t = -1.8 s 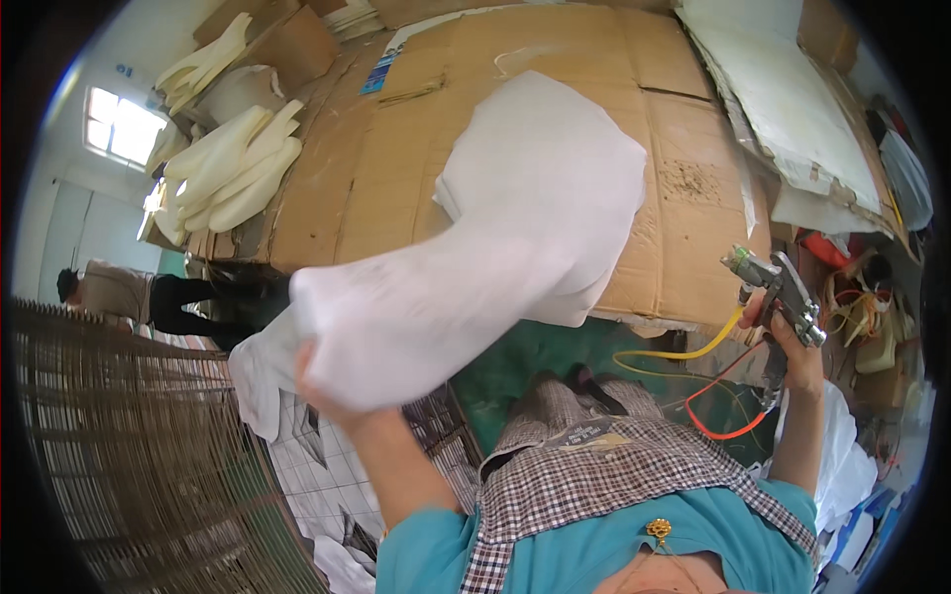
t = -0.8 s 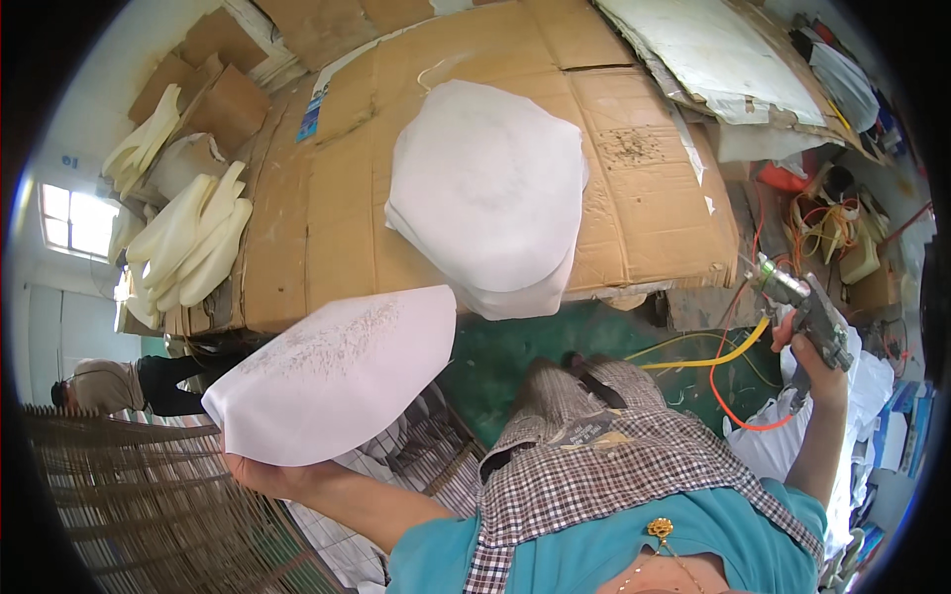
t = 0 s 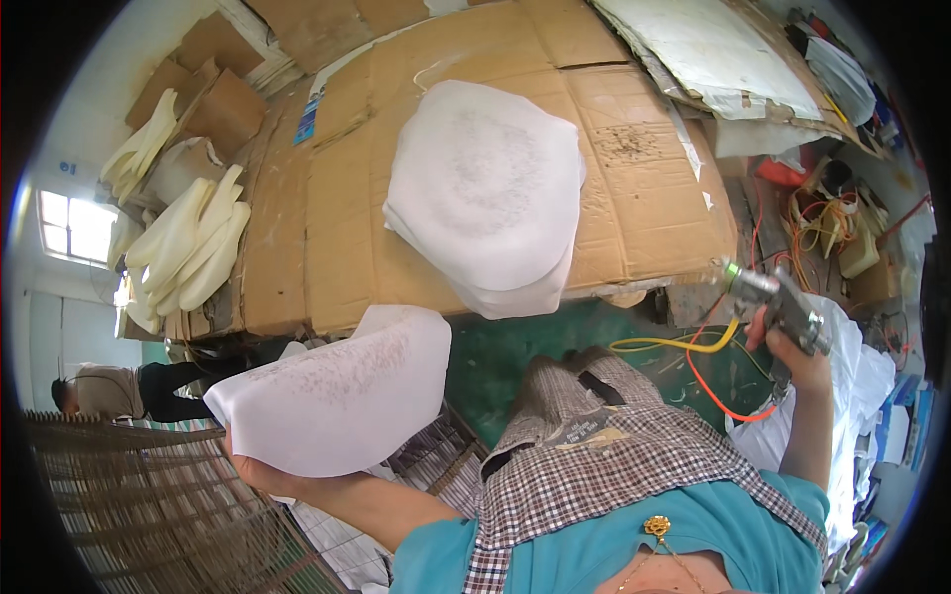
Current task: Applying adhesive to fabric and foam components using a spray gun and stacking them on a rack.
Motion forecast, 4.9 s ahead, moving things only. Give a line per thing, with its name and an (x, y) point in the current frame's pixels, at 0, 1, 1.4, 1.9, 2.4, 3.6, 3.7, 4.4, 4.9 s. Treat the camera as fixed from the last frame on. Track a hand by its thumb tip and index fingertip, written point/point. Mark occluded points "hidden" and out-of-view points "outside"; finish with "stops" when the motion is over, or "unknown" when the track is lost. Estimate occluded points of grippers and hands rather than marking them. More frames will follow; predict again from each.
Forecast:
metal spray gun: (780, 304) (794, 276) (695, 164) (621, 153) (621, 153) (621, 153) (621, 153) (621, 153) hidden
white fabric piece: (339, 394) (342, 383) (354, 395) (407, 434) (342, 504) (333, 530) stops
white fabric piece: (484, 184) (484, 184) (484, 184) (484, 184) (484, 184) (461, 167) (465, 196) (402, 375) (379, 524)
left hand: (235, 425)/(239, 393) (236, 407)/(241, 383) (242, 433)/(243, 396) (284, 558)/(275, 530) outside (463, 279)/(448, 271) (456, 293)/(442, 286) (370, 477)/(349, 469) outside/(399, 593)
right hand: (772, 331)/(765, 299) (784, 302)/(777, 278) (684, 179)/(688, 143) (418, 358)/(409, 367) (276, 472)/(268, 462) (425, 251)/(432, 246) (416, 230)/(421, 218) (375, 254)/(379, 258) (303, 445)/(306, 444)

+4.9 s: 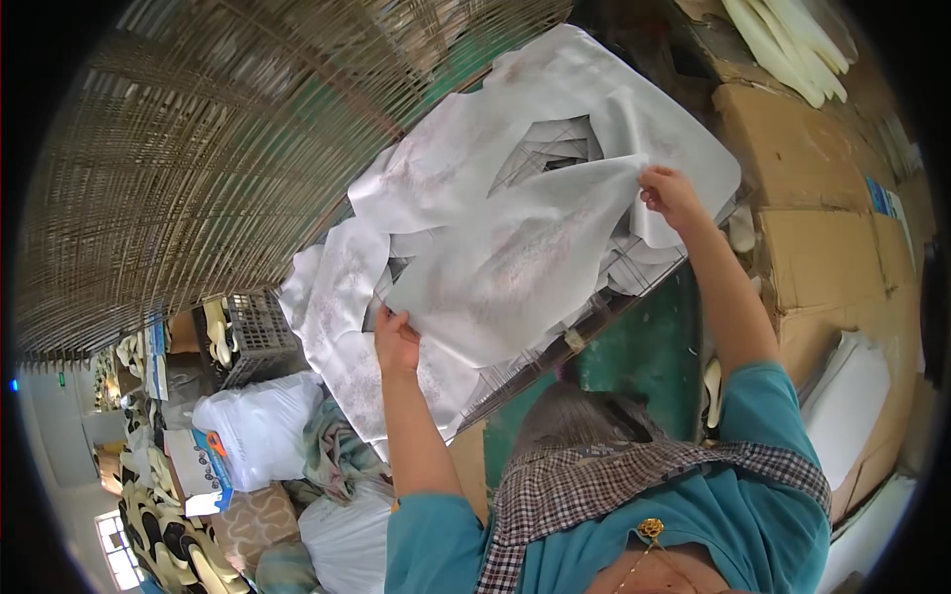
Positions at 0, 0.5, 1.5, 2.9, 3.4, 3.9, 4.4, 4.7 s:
metal spray gun: hidden hidden (795, 502) outside outside outside outside outside
white fabric piece: (850, 404) (850, 404) (850, 404) (850, 404) (850, 404) (850, 404) (835, 419) (840, 425)
wire grid rack shelf: hidden hidden (762, 380) (874, 512) stops
left hand: (404, 312)/(393, 295) (199, 160)/(201, 135) (648, 359)/(645, 346) (692, 335)/(696, 332) (700, 345)/(703, 340) (787, 390)/(788, 379) (786, 399)/(781, 390) (796, 405)/(790, 398)
right hand: (642, 175)/(639, 176) (696, 236)/(693, 230) (795, 498)/(800, 500) outside outside outside outside outside

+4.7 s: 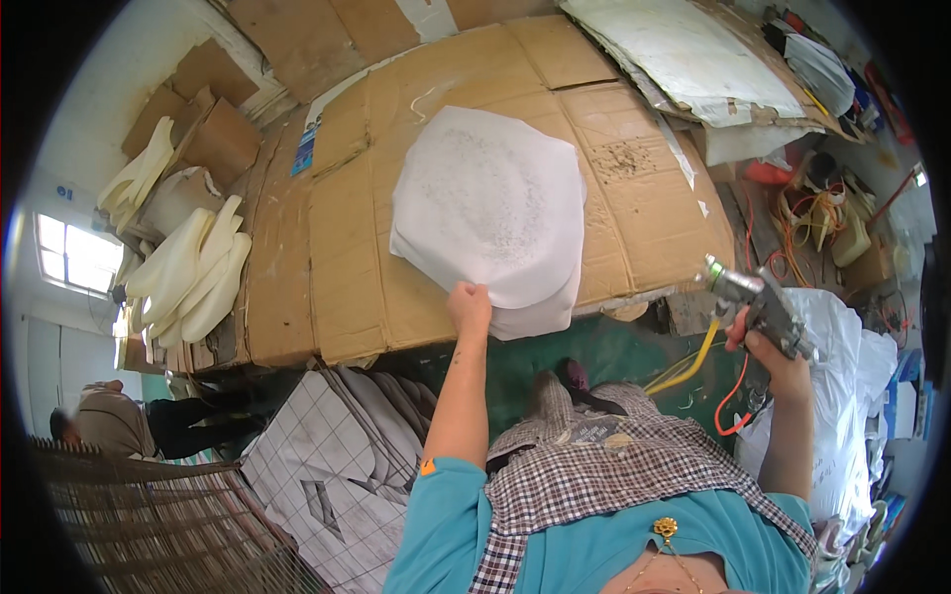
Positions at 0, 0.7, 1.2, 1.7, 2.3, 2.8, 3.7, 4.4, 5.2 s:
metal spray gun: (764, 304) (767, 311) (773, 314) (783, 345) (744, 323) (774, 345) (767, 366) (770, 361) (599, 206)
white fabric piece: (489, 205) (472, 188) (288, 390) (308, 402) (313, 389) (307, 391) (308, 385) (312, 380) (311, 373)
left hand: (480, 286)/(476, 295) (431, 250)/(426, 237) (212, 407)/(201, 374) (211, 434)/(204, 408) (225, 424)/(223, 389) (221, 424)/(218, 393) (217, 413)/(213, 381) (218, 406)/(216, 373) (208, 402)/(203, 386)
right hand: (753, 337)/(745, 309) (761, 340)/(748, 316) (762, 346)/(750, 329) (769, 378)/(764, 362) (729, 357)/(721, 326) (754, 382)/(758, 341) (751, 400)/(754, 352) (763, 391)/(759, 332) (532, 234)/(528, 216)

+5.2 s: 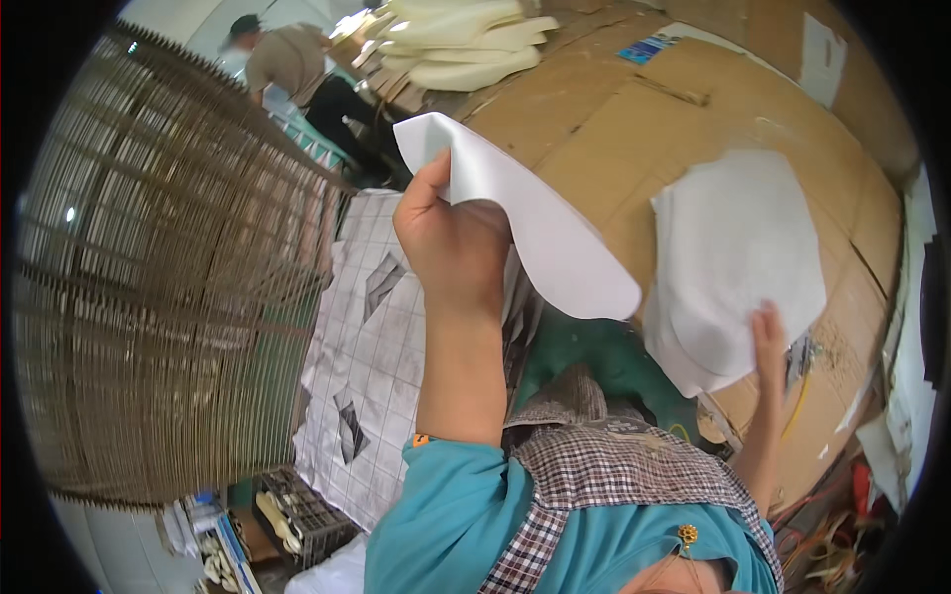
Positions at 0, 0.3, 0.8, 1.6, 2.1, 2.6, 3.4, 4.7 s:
white fabric piece: (528, 215) (478, 264) (367, 208) (374, 230) stops
white fabric piece: (740, 255) (740, 255) (740, 255) (744, 257) (701, 286) (609, 269) (452, 249) (452, 249)
left hand: (444, 156)/(453, 139) (351, 230)/(361, 211) (283, 227)/(289, 215) (575, 288)/(580, 283) (627, 335)/(631, 324) (509, 305)/(517, 293) (459, 324)/(461, 320) (697, 351)/(712, 321)
right hand: (750, 317)/(760, 302) (614, 250)/(591, 249) (432, 138)/(430, 135) (693, 310)/(702, 311) (729, 248)/(741, 248) (671, 173)/(675, 180) (519, 171)/(522, 170) (781, 389)/(801, 361)

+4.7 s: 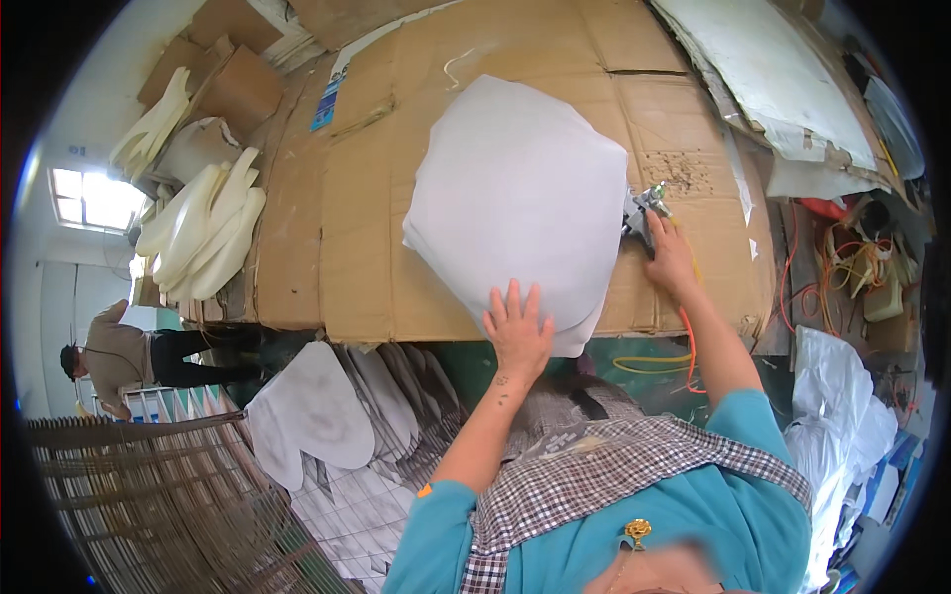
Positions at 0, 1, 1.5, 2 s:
metal spray gun: (643, 215) (765, 438) (780, 459) (762, 463)
left hand: (545, 319)/(532, 287) (459, 414)/(463, 412) (467, 403)/(471, 401) (470, 359)/(470, 353)
right hand: (657, 254)/(651, 216) (729, 490)/(758, 429) (742, 512)/(773, 458) (728, 509)/(757, 453)

